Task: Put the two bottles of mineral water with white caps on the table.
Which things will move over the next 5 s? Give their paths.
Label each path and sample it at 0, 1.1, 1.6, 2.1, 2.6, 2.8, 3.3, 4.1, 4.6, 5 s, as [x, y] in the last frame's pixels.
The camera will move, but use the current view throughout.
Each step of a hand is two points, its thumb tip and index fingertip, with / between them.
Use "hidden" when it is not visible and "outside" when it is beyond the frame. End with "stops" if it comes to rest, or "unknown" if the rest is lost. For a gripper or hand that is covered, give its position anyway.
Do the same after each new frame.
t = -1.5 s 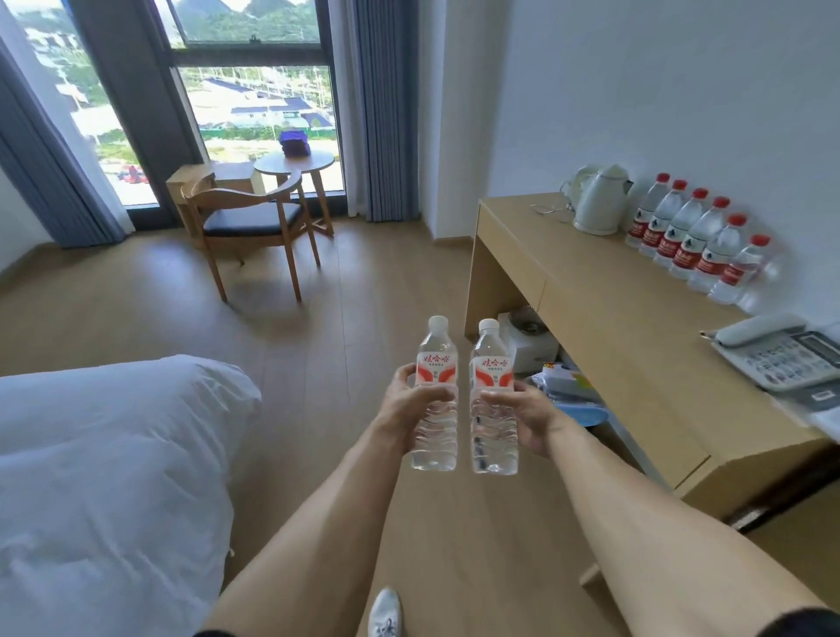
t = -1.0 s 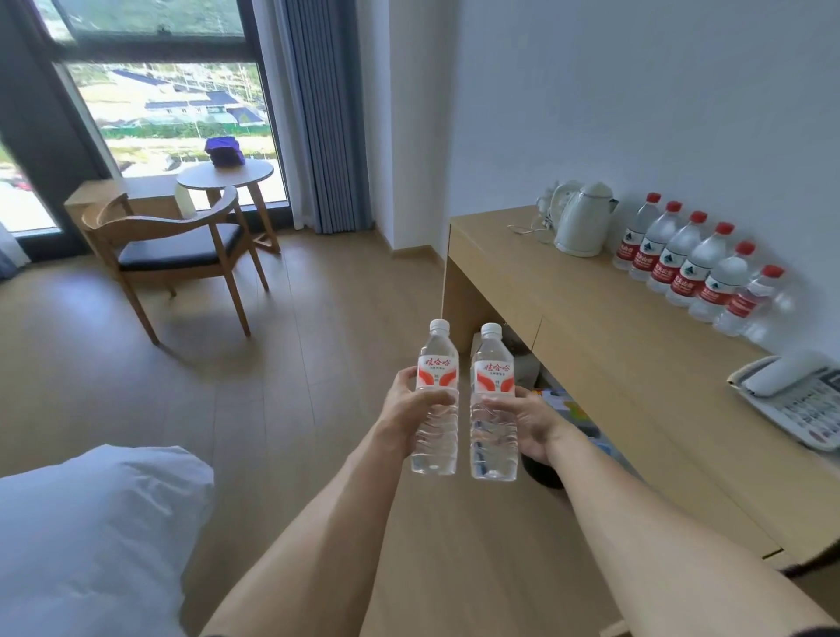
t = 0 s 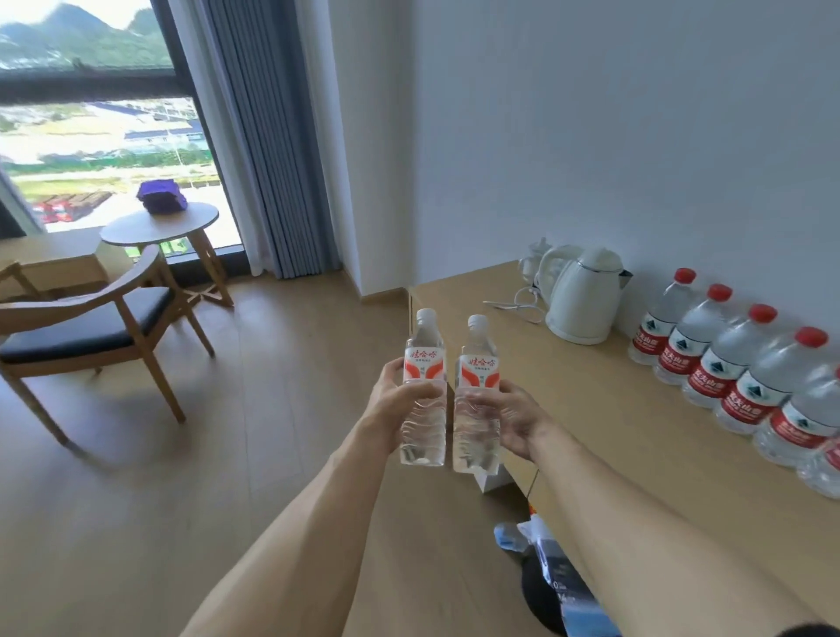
white-capped water bottle: [424, 390] [591, 342] [611, 349] [619, 356] [621, 351] [625, 353] [645, 346] stops
white-capped water bottle: [478, 397] [625, 369] [642, 368] [656, 370] [654, 359] [655, 360] [668, 357] [675, 352] stops
left hand: [444, 397]/[420, 365] [579, 328]/[593, 315] [594, 346]/[611, 318] [604, 352]/[620, 325] [618, 333]/[625, 309] [620, 330]/[625, 311] [643, 324]/[643, 305] [634, 323]/[641, 305] stops
right hand: [466, 399]/[465, 388] [593, 350]/[625, 353] [608, 364]/[651, 348] [622, 361]/[664, 355] [630, 339]/[673, 334] [635, 342]/[678, 336] [651, 340]/[694, 334] [661, 341]/[700, 336] stops

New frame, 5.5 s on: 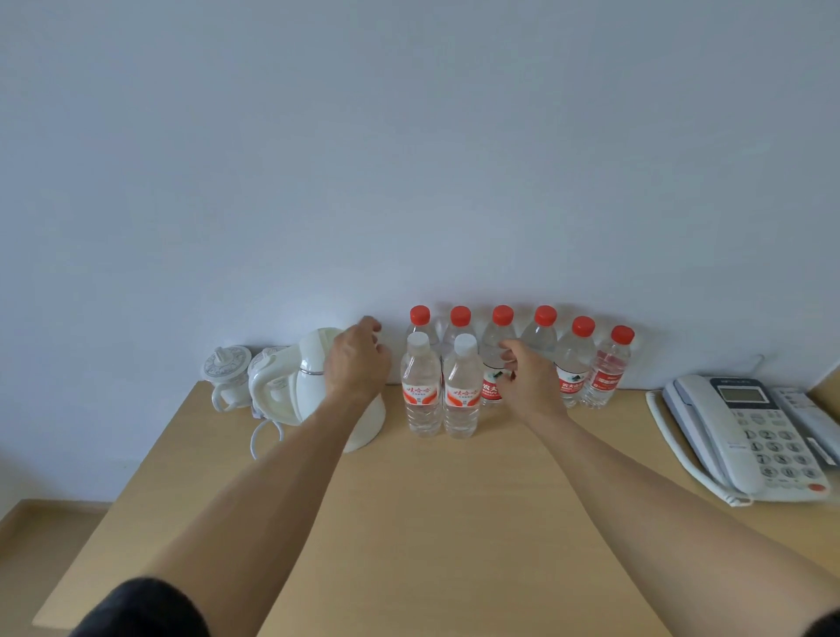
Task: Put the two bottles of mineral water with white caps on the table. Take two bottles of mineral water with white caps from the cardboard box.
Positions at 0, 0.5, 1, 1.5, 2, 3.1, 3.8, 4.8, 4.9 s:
left hand: [374, 345]/[374, 328] [476, 302]/[464, 278] [697, 421]/[678, 382] outside unknown
right hand: [505, 378]/[502, 347] [557, 357]/[573, 333] [790, 488]/[833, 458] outside unknown

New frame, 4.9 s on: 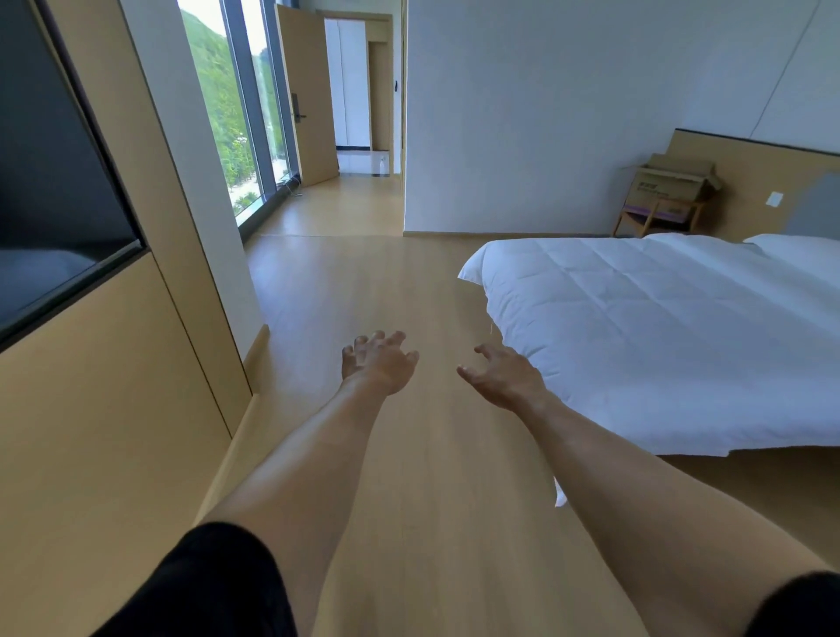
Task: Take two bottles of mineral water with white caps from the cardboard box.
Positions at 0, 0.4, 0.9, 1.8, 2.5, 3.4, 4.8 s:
left hand: [414, 350]/[402, 336] [382, 280]/[376, 274] [377, 243]/[372, 240] [403, 196]/[398, 196] [403, 174]/[402, 175] [423, 158]/[421, 159] [475, 151]/[476, 152]
right hand: [460, 365]/[477, 350] [408, 290]/[425, 285] [401, 252]/[415, 249] [416, 200]/[425, 199] [420, 178]/[430, 178] [428, 161]/[436, 163] [480, 155]/[488, 157]

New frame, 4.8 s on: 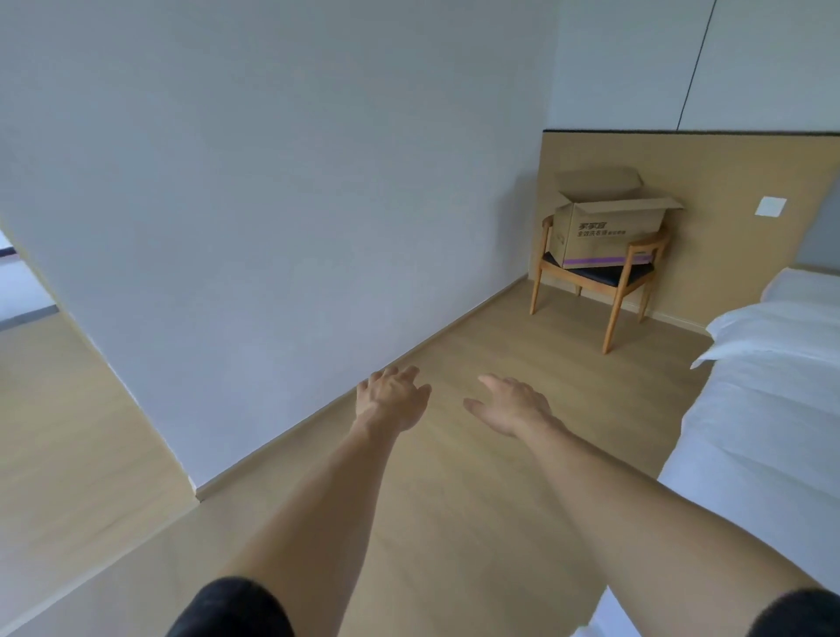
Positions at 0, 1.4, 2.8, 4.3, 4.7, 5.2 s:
left hand: [425, 384]/[414, 371] [555, 251]/[553, 250] [656, 188]/[655, 188] [626, 183]/[619, 181] [625, 194]/[619, 192] [629, 218]/[627, 218]
right hand: [465, 399]/[482, 381] [568, 259]/[584, 257] [666, 189]/[680, 190] [639, 182]/[643, 181] [639, 191]/[641, 189] [640, 204]/[635, 200]

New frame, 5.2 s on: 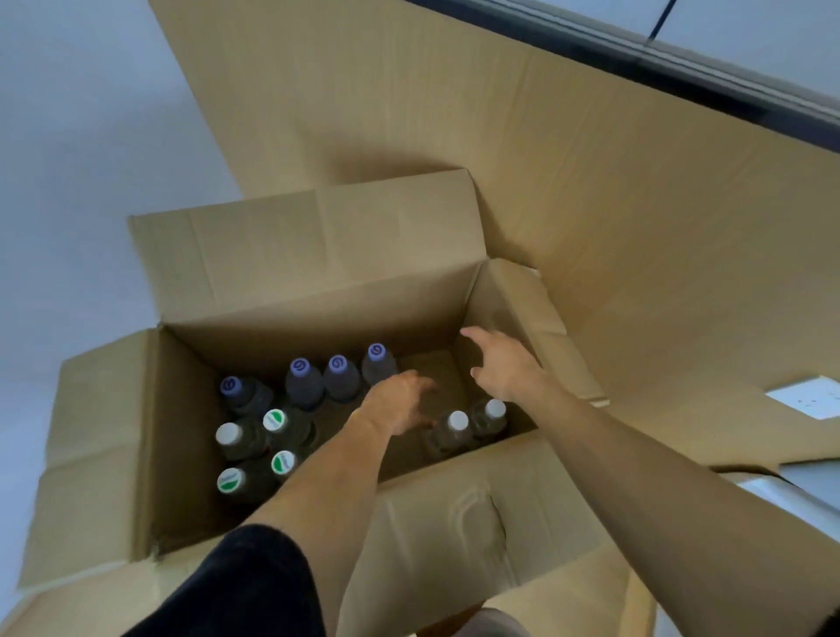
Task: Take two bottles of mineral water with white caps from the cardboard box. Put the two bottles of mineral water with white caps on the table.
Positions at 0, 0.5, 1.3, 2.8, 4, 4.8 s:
white-capped water bottle: [449, 435] [445, 423] [392, 409] [382, 365] outside hidden
white-capped water bottle: [488, 420] [488, 420] hidden [442, 366] [217, 567] hidden
left hand: [437, 422]/[436, 385] [446, 426]/[448, 408] [392, 427]/[394, 393] [389, 361]/[387, 338] [118, 566]/[133, 543] unknown
right hand: [474, 368]/[464, 327] [477, 385]/[454, 351] [454, 402]/[449, 397] [441, 356]/[439, 334] [129, 468]/[125, 496] unknown

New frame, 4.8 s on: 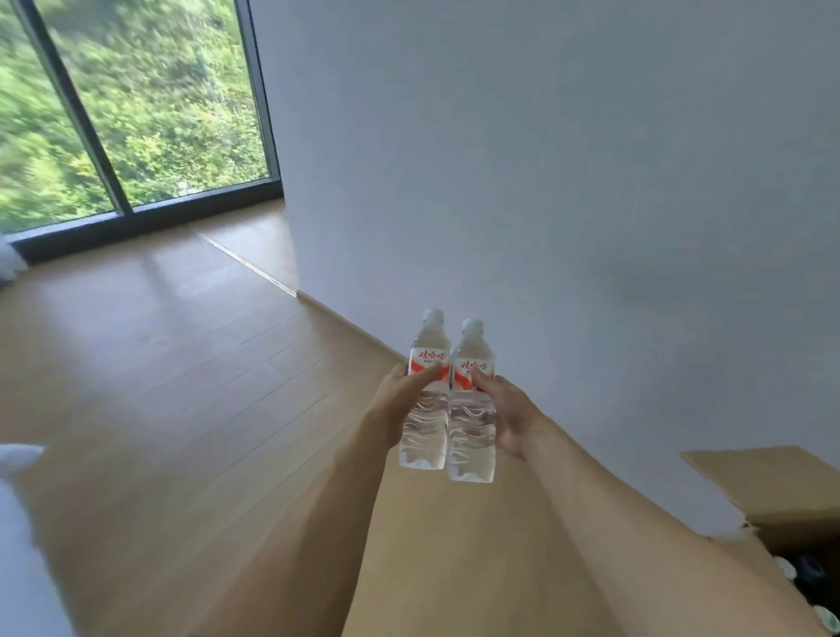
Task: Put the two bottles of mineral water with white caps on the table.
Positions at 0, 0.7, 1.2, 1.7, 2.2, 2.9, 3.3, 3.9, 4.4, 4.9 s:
white-capped water bottle: [427, 391] [212, 383] [158, 322] [125, 289] [22, 254] outside outside outside outside outside
white-capped water bottle: [472, 402] [262, 375] [203, 311] [163, 275] [62, 243] outside outside outside outside outside
left hand: [447, 369]/[445, 372] [230, 365]/[231, 362] [172, 298]/[156, 309] [132, 268]/[124, 278] [35, 238]/[31, 245] outside outside outside outside outside
right hand: [469, 369]/[459, 378] [244, 367]/[239, 367] [183, 300]/[177, 311] [140, 262]/[134, 275] [37, 234]/[33, 248] outside outside outside outside outside

